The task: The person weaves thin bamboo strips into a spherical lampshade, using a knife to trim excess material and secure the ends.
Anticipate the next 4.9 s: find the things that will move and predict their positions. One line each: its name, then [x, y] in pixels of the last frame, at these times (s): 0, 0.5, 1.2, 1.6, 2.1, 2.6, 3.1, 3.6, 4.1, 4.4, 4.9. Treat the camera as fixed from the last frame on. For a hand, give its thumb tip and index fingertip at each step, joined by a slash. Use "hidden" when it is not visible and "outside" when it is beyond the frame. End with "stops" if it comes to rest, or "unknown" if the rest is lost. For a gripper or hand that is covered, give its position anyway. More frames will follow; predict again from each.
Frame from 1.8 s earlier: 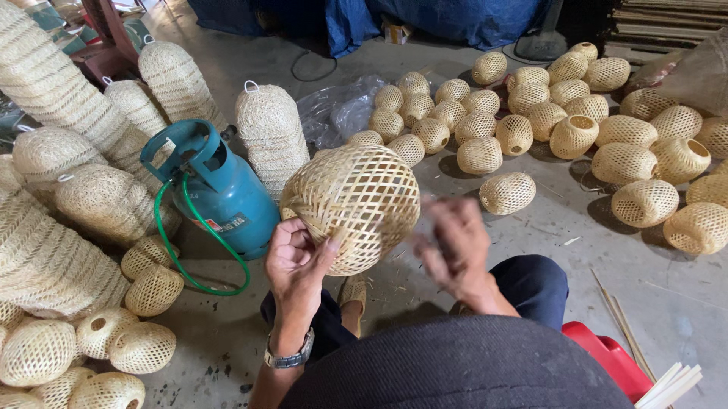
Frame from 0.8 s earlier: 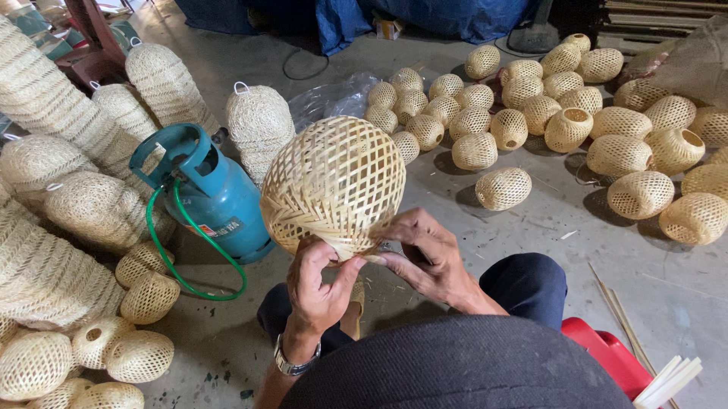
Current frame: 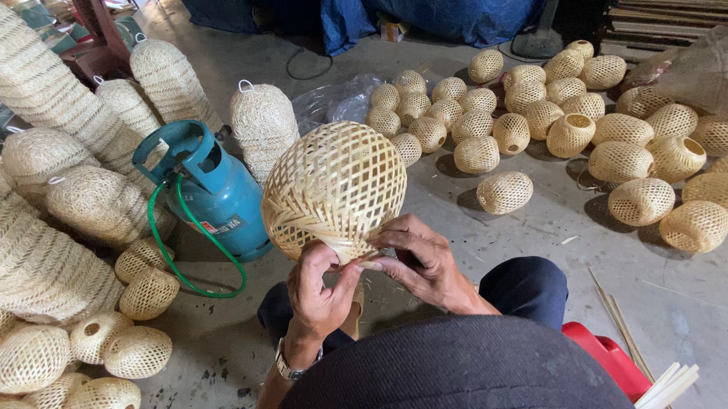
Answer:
woven bamboo lampshade: [334, 192] [344, 194] [356, 197] [349, 208] [354, 211] [357, 212] [359, 212] [358, 210] [359, 209] [346, 196] [343, 189]
knife with wooden handle: hidden hidden [447, 219] [431, 222] [436, 224] [439, 227] [440, 227] [436, 227] [438, 229] [424, 249] [397, 288]
left hand: [361, 261]/[336, 252] [353, 258]/[332, 238] [346, 260]/[330, 236] [329, 236]/[321, 231] [337, 237]/[324, 225] [338, 231]/[319, 210] [336, 234]/[320, 206] [334, 229]/[317, 203] [327, 227]/[313, 203] [336, 231]/[308, 209] [338, 230]/[306, 213]
right hand: [377, 267]/[375, 242] [397, 237]/[400, 226] [420, 203]/[418, 166] [404, 205]/[405, 174] [408, 202]/[404, 172] [410, 201]/[407, 170] [414, 201]/[409, 166] [416, 200]/[406, 171] [422, 199]/[412, 174] [403, 241]/[407, 225] [368, 301]/[360, 242]

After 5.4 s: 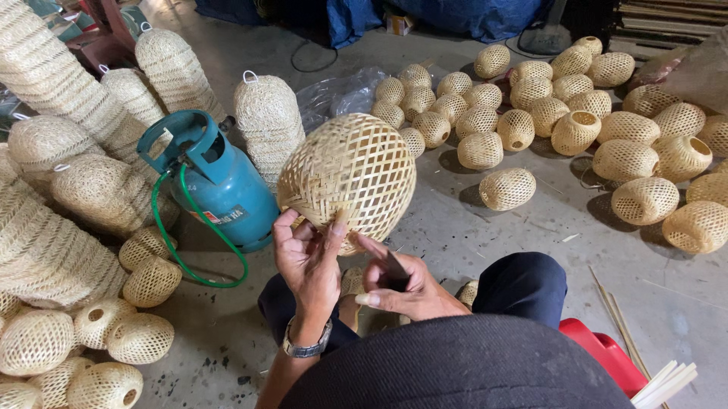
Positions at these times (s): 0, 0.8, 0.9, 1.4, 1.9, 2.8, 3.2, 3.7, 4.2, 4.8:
woven bamboo lampshade: [347, 181] [368, 201] [368, 199] [364, 211] [368, 205] [376, 204] [378, 202] [383, 206] [385, 207] [369, 201]
knife with wooden handle: [398, 281] [445, 211] [442, 212] [433, 228] [438, 237] [448, 230] [448, 232] [456, 232] [467, 217] hidden
left hand: [338, 226]/[310, 205] [313, 212]/[317, 193] [314, 209]/[317, 191] [335, 215]/[341, 206] [319, 194]/[328, 191] [348, 211]/[352, 196] [344, 205]/[350, 195] [354, 224]/[355, 200] [361, 249]/[353, 211] [360, 254]/[344, 218]
right hand: [370, 299]/[362, 239] [439, 187]/[421, 167] [437, 188]/[421, 166] [422, 178]/[419, 198] [435, 200]/[417, 185] [440, 171]/[435, 195] [441, 179]/[434, 193] [445, 174]/[436, 195] [452, 168]/[436, 177] [402, 239]/[403, 224]

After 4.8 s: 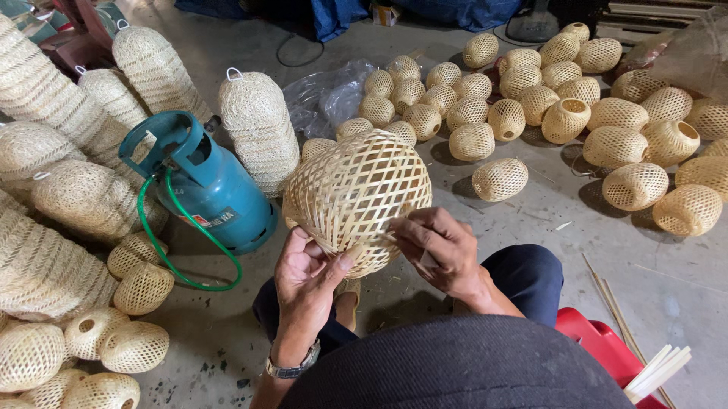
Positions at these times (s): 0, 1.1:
right hand: [394, 240]/[394, 224] [387, 253]/[384, 235]

